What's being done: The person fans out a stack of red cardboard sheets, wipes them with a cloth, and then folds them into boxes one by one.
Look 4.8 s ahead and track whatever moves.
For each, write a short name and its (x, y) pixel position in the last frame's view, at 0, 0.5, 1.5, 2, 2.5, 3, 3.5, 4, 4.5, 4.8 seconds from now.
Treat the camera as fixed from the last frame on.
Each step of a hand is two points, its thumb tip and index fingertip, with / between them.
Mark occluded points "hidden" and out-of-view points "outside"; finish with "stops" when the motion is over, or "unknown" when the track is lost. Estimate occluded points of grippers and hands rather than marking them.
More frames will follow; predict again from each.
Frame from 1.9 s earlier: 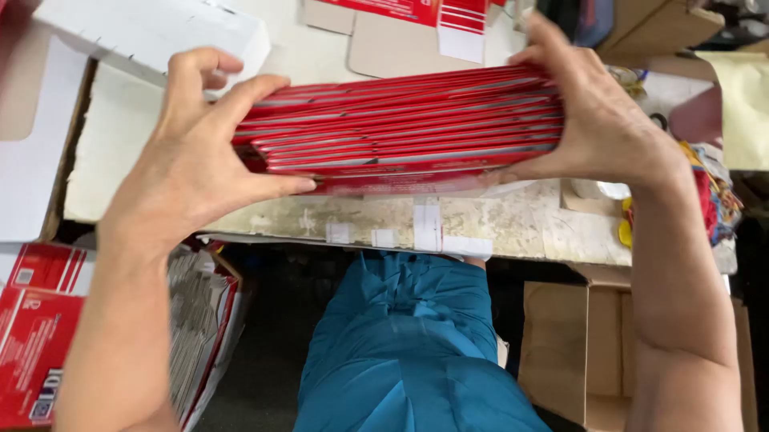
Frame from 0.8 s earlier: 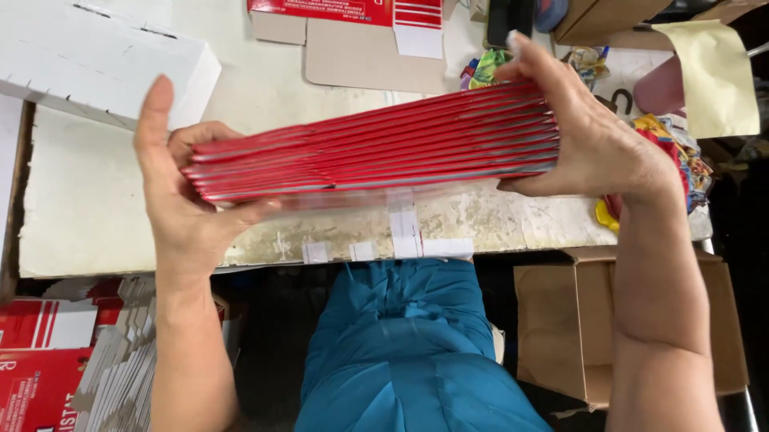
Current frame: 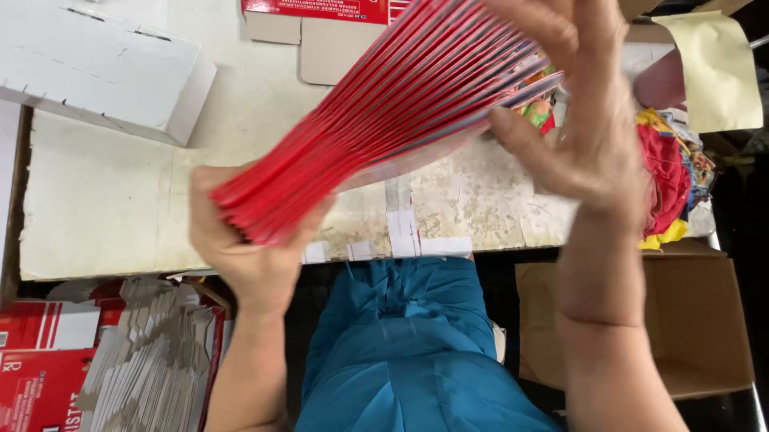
stack of flat red cartons: (373, 120) (380, 183) (341, 150) (345, 116) (322, 123) (331, 132) (338, 136) (321, 140) (314, 189) (408, 142)
single flat red carton: hidden hidden hidden hidden hidden hidden hidden (238, 82) (166, 114) (166, 114)
multicolored floral cloth pad: (537, 114) (537, 114) (537, 114) (537, 114) (537, 114) (537, 114) (537, 114) (537, 114) (514, 69) (142, 253)
left hand: (335, 199)/(269, 184) (335, 266)/(281, 239) (261, 230)/(151, 110) (277, 217)/(176, 180) (180, 266)/(202, 211) (110, 242)/(165, 169) (137, 218)/(149, 110) (252, 210)/(188, 189) (303, 291)/(184, 232) (331, 273)/(236, 209)
right hand: (484, 98)/outside (438, 168)/(406, 87) (463, 175)/(491, 18) (442, 155)/(462, 3) (439, 143)/outside (448, 153)/outside (445, 156)/outside (528, 68)/outside (544, 90)/(549, 56) (291, 248)/(181, 208)

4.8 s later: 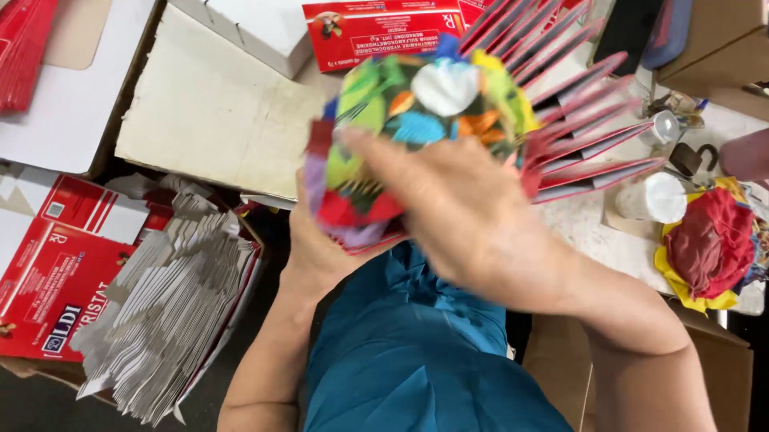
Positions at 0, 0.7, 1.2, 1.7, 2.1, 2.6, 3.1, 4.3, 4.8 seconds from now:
stack of flat red cartons: (529, 138) (427, 177) (432, 179) (522, 109) (438, 159) (502, 122) (526, 126) (442, 217) (535, 112)
multicolored floral cloth pad: (415, 126) (426, 86) (438, 75) (430, 158) (540, 65) (405, 116) (408, 103) (438, 82) (419, 91)
left hand: (409, 239)/(344, 154) (413, 235)/(330, 143) (408, 239)/(316, 141) (396, 218)/(351, 139) (421, 254)/(314, 136) (416, 251)/(291, 143) (414, 252)/(290, 142) (407, 265)/(314, 147) (410, 261)/(303, 159)
right hand: (416, 194)/(370, 119) (534, 93)/(605, 3) (555, 65)/outside (412, 236)/(360, 172) (506, 98)/(549, 7) (445, 165)/(411, 87) (387, 207)/(367, 58) (392, 194)/(340, 123) (365, 223)/(271, 164)

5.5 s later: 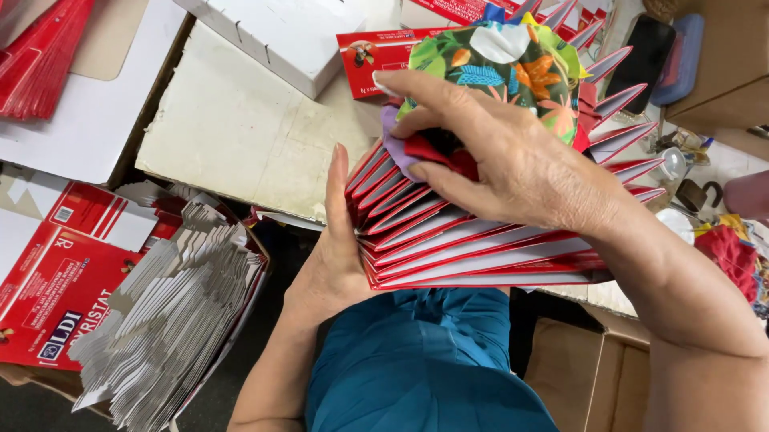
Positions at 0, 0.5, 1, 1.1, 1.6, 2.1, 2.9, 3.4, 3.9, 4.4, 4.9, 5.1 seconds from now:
stack of flat red cartons: (463, 228) (461, 246) (470, 236) (472, 236) (468, 151) (383, 165) (366, 196) (385, 207) (385, 198) (374, 183) (371, 194) (367, 196)
multicolored floral cloth pad: (493, 84) (489, 108) (491, 92) (494, 92) (683, 61) (650, 176) (606, 141) (554, 91) (540, 67) (578, 96) (582, 90) (575, 84)
left hand: (427, 274)/(331, 152) (418, 266)/(341, 152) (418, 265)/(320, 146) (419, 266)/(320, 145) (389, 211)/(351, 156) (289, 216)/(234, 164) (283, 237)/(226, 188) (289, 241)/(244, 176) (274, 239)/(244, 177) (267, 231)/(232, 176) (269, 229)/(235, 171) (261, 231)/(237, 173)
right hand: (422, 170)/(396, 71) (385, 167)/(344, 100) (381, 157)/(336, 64) (384, 154)/(335, 69) (685, 65)/(695, 51) (620, 233)/(764, 70) (611, 145)/(638, 115) (530, 120)/(529, 29) (510, 116)/(489, 29) (591, 106)/(603, 31) (578, 109)/(577, 59) (551, 105)/(534, 48)

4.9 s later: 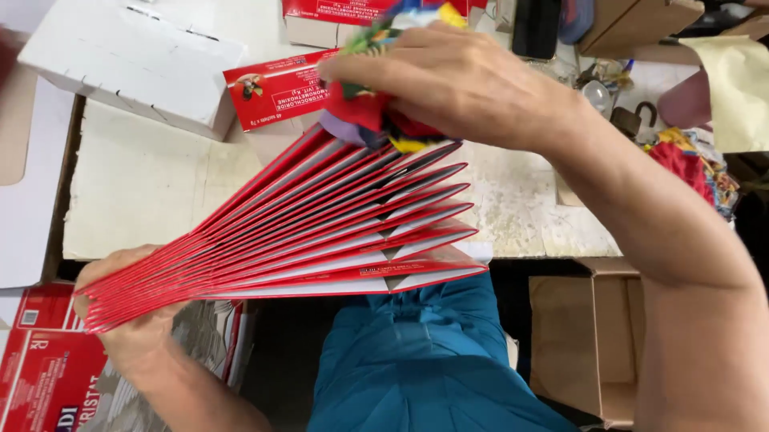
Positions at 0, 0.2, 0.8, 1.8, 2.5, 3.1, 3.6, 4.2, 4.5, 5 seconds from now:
stack of flat red cartons: (288, 228) (284, 232) (284, 228) (271, 209) (305, 185) (317, 193) (309, 186) (322, 189) (334, 200) (328, 230)
multicolored floral cloth pad: (390, 78) (370, 79) (371, 80) (499, 111) (531, 153) stops
left hand: (191, 298)/(145, 255) (183, 302)/(144, 257) (182, 302)/(135, 257) (174, 280)/(117, 252) (230, 273)/(73, 167) (155, 212)/(139, 178) (102, 213)/(151, 189) (87, 308)/(106, 180) (235, 286)/(145, 209) (226, 318)/(171, 272)
right hand: (409, 93)/(368, 55) (378, 100)/(314, 63) (392, 97)/(315, 17) (495, 197)/(476, 18) (443, 225)/(440, 82) (436, 204)/(530, 86) (427, 194)/(523, 102) (436, 201)/(529, 80) (444, 193)/(540, 85) (436, 198)/(508, 94)

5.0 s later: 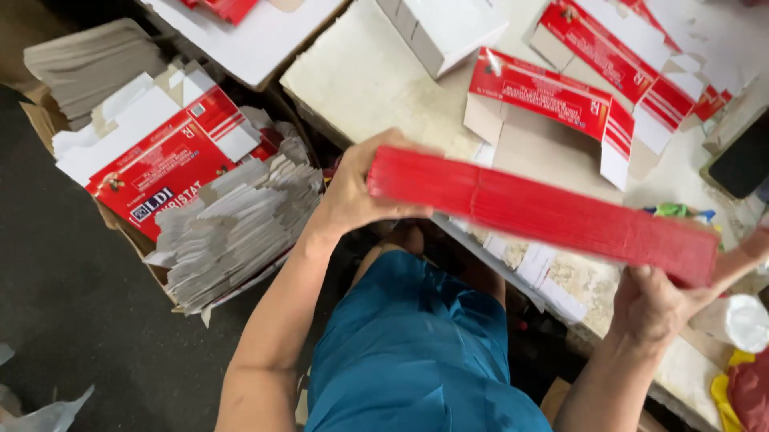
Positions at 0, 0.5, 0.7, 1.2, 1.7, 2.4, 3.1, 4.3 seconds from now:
stack of flat red cartons: (541, 216) (527, 175) (449, 139) (184, 89) outside outside outside (252, 7)
cream and orange box: hidden hidden (258, 11) (258, 11) (258, 11) (258, 11) outside outside
left hand: (432, 216)/(434, 157) (382, 172)/(371, 119) (311, 165)/(293, 135) (78, 172)/(83, 145) (116, 13)/outside (100, 21)/(119, 3) (143, 73)/(154, 59) outside
right hand: (635, 260)/(765, 231) (666, 177)/(663, 128) (552, 82)/outside outside outside (324, 5)/outside outside (275, 17)/outside

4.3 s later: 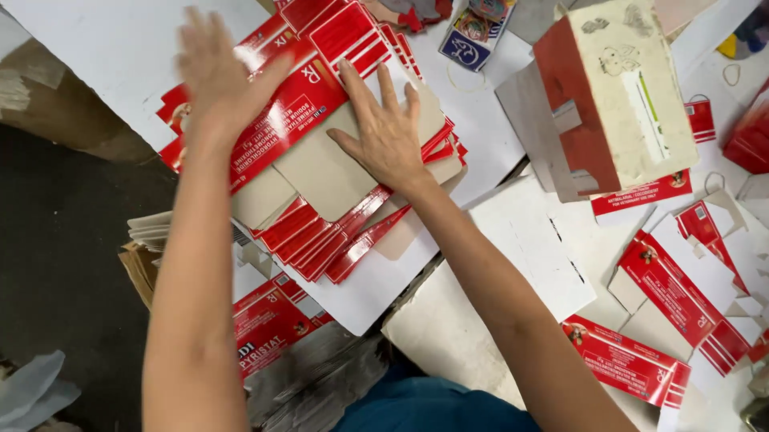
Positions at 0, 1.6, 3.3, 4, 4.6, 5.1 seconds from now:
stack of flat red cartons: (306, 120) (336, 129) (282, 126) (289, 102) (356, 40) (356, 40)
white box with black marks: (535, 252) (535, 252) (535, 252) (504, 275) (230, 135) (248, 119)
cream and orange box: (613, 96) (613, 96) hidden (409, 35) stops
left hand: (279, 70)/(202, 25) (290, 33)/(289, 65) (244, 74)/(221, 4) (184, 128)/(162, 115) (154, 142)/(127, 118) outside
right hand: (331, 139)/(350, 69) (399, 167)/(462, 161) unknown

